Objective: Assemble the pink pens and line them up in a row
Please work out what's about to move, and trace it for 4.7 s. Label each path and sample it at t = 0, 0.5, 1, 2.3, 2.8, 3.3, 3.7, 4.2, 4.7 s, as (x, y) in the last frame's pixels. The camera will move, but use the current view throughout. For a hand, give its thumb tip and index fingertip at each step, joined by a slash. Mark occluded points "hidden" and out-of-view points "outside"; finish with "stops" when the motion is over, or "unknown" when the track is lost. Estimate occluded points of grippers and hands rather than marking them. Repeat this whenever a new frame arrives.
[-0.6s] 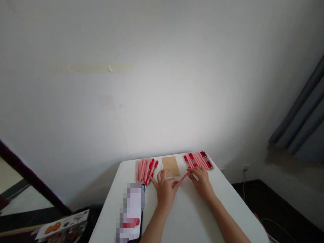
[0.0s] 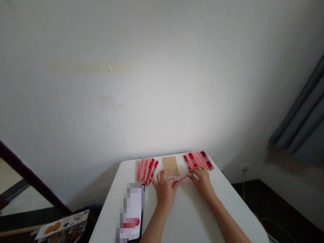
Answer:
white pen refill: (161, 167) (161, 167) (161, 167) (161, 167) (161, 167) (161, 167) (163, 168) (165, 168) (178, 175)
pink pen grip section: hidden hidden hidden hidden hidden (163, 175) (163, 176) (163, 175) (171, 179)
left hand: (177, 184)/(178, 182) (176, 183)/(177, 182) (175, 182)/(176, 183) (165, 179)/(164, 175) (164, 179)/(162, 174) (163, 178)/(161, 175) (162, 178)/(160, 176) (161, 177)/(160, 176) (174, 178)/(174, 178)
right hand: (188, 174)/(189, 173) (189, 172)/(188, 171) (191, 172)/(189, 172) (184, 180)/(182, 179) (184, 176)/(180, 175) (187, 176)/(183, 173) (189, 176)/(184, 174) (189, 177)/(184, 174) (186, 177)/(182, 170)

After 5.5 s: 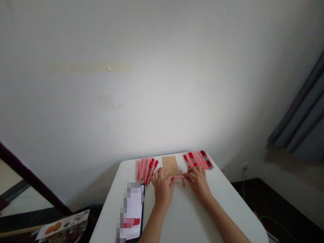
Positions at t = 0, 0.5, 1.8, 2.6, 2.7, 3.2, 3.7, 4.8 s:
pink pen grip section: (172, 178) (169, 176) (162, 175) hidden hidden hidden hidden hidden
left hand: (175, 178)/(175, 178) (170, 177)/(171, 176) (161, 176)/(158, 177) (173, 179)/(173, 175) (173, 179)/(173, 175) (168, 178)/(169, 176) (163, 179)/(164, 177) (161, 177)/(162, 176)

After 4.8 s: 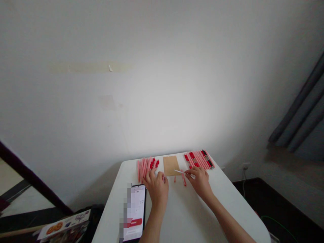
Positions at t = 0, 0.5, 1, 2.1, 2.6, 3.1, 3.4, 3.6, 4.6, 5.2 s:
white pen refill: (182, 173) (166, 180) (165, 178) (176, 178) stops
left hand: (163, 177)/(163, 175) (159, 174)/(158, 174) (159, 175)/(159, 174) (164, 181)/(163, 172) (165, 191)/(163, 177) (165, 191)/(163, 180) (165, 191)/(163, 180) (165, 191)/(162, 179) (165, 191)/(163, 179) (175, 182)/(176, 181)
right hand: (187, 174)/(185, 173) (175, 183)/(173, 180) (173, 182)/(171, 181) (193, 175)/(189, 171) (193, 182)/(186, 174) (191, 181)/(185, 175) (184, 181)/(178, 175) (183, 182)/(176, 175) (184, 176)/(181, 170) (188, 177)/(186, 177)

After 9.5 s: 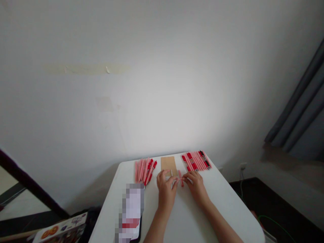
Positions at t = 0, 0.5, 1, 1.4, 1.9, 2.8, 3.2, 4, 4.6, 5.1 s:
pink pen barrel: (181, 179) (181, 179) (181, 179) (180, 183) (185, 175) (184, 175) (183, 177) (187, 174) (188, 175) (183, 177)
left hand: (176, 180)/(178, 178) (175, 179)/(177, 177) (173, 178)/(174, 176) (173, 177)/(174, 175) (172, 177)/(173, 175) (175, 178)/(176, 177) (176, 179)/(178, 178) (174, 179)/(174, 176) (173, 179)/(173, 177) (171, 181)/(171, 179)
right hand: (184, 178)/(183, 179) (185, 177)/(182, 174) (184, 181)/(178, 179) (183, 181)/(180, 181) (187, 175)/(184, 173) (186, 176)/(183, 174) (183, 177)/(181, 176) (187, 175)/(184, 172) (188, 173)/(188, 171) (184, 178)/(182, 175)

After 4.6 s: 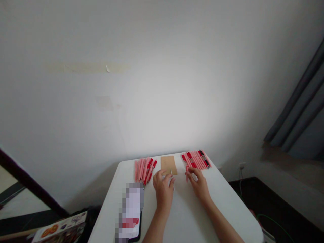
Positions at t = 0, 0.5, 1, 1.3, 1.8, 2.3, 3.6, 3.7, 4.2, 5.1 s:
pink pen barrel: (187, 174) (183, 176) (182, 179) stops
pink pen grip section: hidden hidden hidden hidden hidden hidden (162, 175) (162, 175) (164, 175) (170, 177)
left hand: (172, 178)/(172, 176) (171, 179)/(171, 178) (172, 182)/(170, 182) (171, 182)/(171, 183) (167, 181)/(169, 182) (175, 178)/(176, 177) (163, 179)/(163, 175) (163, 179)/(163, 176) (167, 177)/(169, 177) (170, 176)/(171, 176)
right hand: (188, 172)/(187, 170) (184, 177)/(182, 174) (183, 178)/(181, 176) (184, 179)/(181, 175) (185, 178)/(182, 175) (184, 175)/(183, 175) (187, 174)/(185, 172) (186, 175)/(184, 173) (183, 177)/(180, 174) (182, 179)/(176, 175)

